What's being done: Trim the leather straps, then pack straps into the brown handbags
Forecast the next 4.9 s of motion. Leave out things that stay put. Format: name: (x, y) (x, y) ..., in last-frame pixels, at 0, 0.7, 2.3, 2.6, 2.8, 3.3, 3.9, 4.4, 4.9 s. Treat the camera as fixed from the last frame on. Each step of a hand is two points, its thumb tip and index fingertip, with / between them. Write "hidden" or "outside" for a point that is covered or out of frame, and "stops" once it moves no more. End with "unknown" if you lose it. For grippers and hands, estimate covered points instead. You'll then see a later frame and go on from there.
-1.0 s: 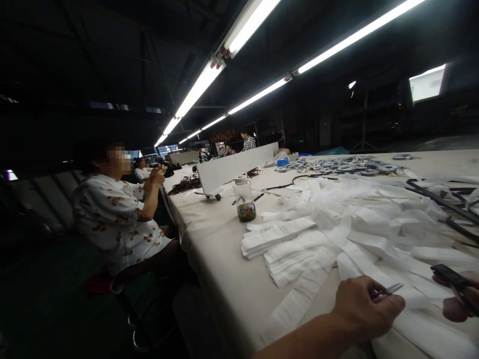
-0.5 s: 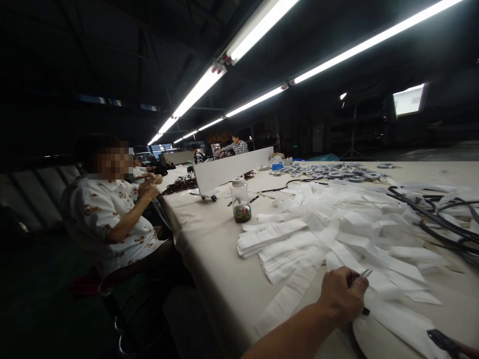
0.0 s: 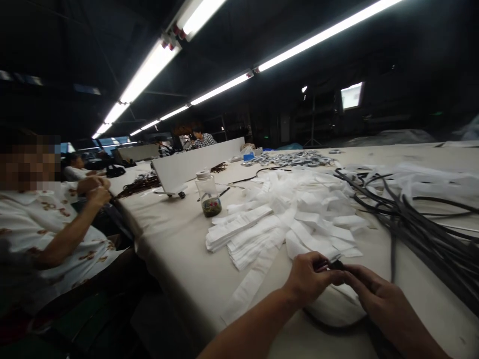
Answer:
small thread snips: (327, 264) (335, 276) (334, 270) (332, 273) (325, 265) (330, 272) (332, 267) (350, 276) (347, 274)
black leather strap: (341, 330) (343, 332) (346, 330) (346, 332) (350, 328) (359, 327) (362, 326) (374, 317) (374, 317)
left hand: (356, 279)/(343, 270) (344, 285)/(344, 280) (351, 279)/(352, 288) (350, 277)/(352, 286) (352, 278)/(345, 281) (349, 278)/(347, 284) (355, 282)/(345, 275) (360, 288)/(356, 278) (359, 285)/(356, 276)
right hand: (346, 275)/(340, 272) (347, 282)/(348, 280) (349, 276)/(339, 270) (349, 274)/(338, 274) (354, 273)/(341, 278) (353, 275)/(347, 288) (361, 274)/(360, 292) (370, 265)/(373, 284) (368, 267)/(359, 263)

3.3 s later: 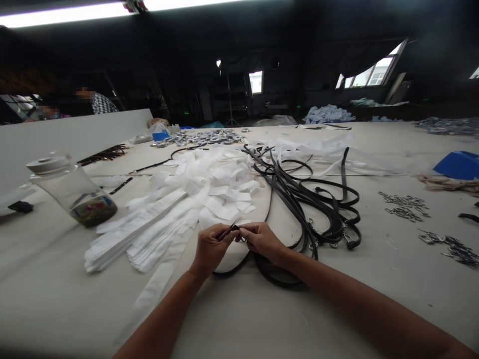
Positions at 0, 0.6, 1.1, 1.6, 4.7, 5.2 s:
small thread snips: (225, 232) (227, 228) (240, 229) (237, 228) (236, 233) (236, 231)
black leather strap: (241, 263) (243, 261) (250, 250) (250, 250) hidden (247, 251)
left hand: (237, 231)/(237, 235) (241, 232)/(237, 229) (243, 235)/(244, 228) (242, 233)/(244, 227) (240, 236)/(243, 237) (241, 234)/(242, 234)
right hand: (236, 229)/(236, 239) (241, 226)/(244, 237) (248, 216)/(252, 227) (248, 217)/(244, 216) unknown

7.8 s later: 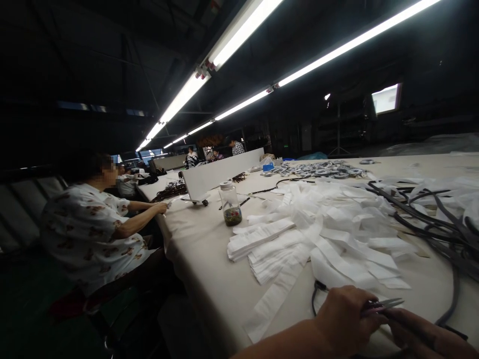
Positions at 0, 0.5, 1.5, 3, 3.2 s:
small thread snips: (382, 304) (396, 323) (366, 296) (382, 302) (389, 304)
black leather strap: (448, 314) (446, 322) outside (408, 352) (416, 356)
left hand: (397, 328)/(383, 316) (391, 343)/(380, 325) (379, 308)/(373, 320) (389, 311)/(392, 315) (392, 312)/(395, 315)

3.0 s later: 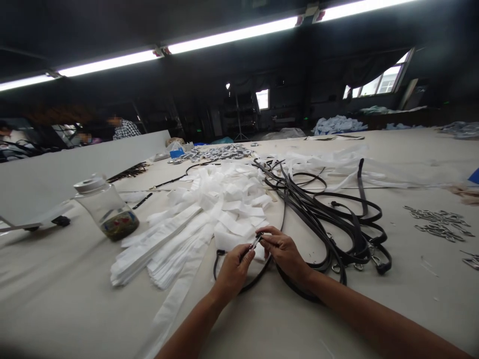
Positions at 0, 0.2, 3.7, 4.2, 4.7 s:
black leather strap: (263, 269) (266, 269) (280, 233) (268, 254) (262, 278)
left hand: (255, 250)/(258, 250) (256, 249)/(259, 250) (265, 257)/(256, 256) (265, 258)/(267, 256) (261, 251)/(267, 249)

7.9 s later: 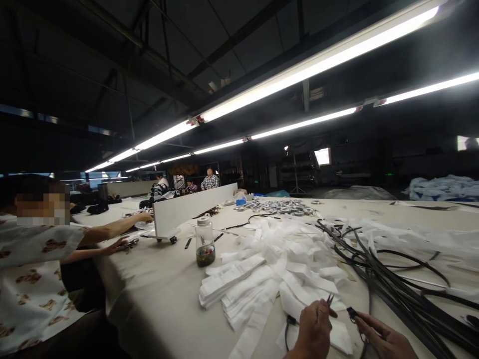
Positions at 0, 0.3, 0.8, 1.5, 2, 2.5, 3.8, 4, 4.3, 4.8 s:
small thread snips: (329, 301) (336, 308) (341, 313) (346, 316) (346, 322) (351, 329) (340, 332) (341, 331) (342, 330) (345, 324)
black leather strap: hidden outside outside outside outside outside (375, 332) outside outside outside
left hand: (324, 301)/(335, 317) (336, 308)/(340, 318) (343, 319)/(342, 319) (349, 323)/(350, 332) (352, 328)/(352, 336) (356, 332)/(358, 338) (346, 348)/(341, 346) unknown

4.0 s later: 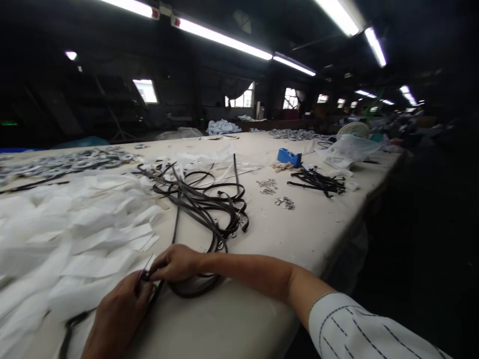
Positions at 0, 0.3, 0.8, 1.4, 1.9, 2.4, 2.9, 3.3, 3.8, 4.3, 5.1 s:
small thread snips: (145, 270) (140, 273) (137, 270) (142, 271) (153, 269) (136, 309) (155, 315) (124, 324) (146, 328) (155, 313) (151, 323)
black leather strap: (156, 291) (147, 303) (139, 310) (153, 299) (163, 258) (142, 305) (163, 329) (159, 309) (159, 302) (163, 290) (163, 291)
right hand: (151, 279)/(150, 278) (151, 278)/(152, 277) (158, 270)/(158, 273) (149, 278)/(157, 280) (142, 289)/(157, 292) (147, 340)/(153, 342) (177, 326)/(167, 343) (171, 308)/(162, 321) (167, 305)/(167, 309) (167, 299)/(177, 304) (169, 297)/(167, 302)

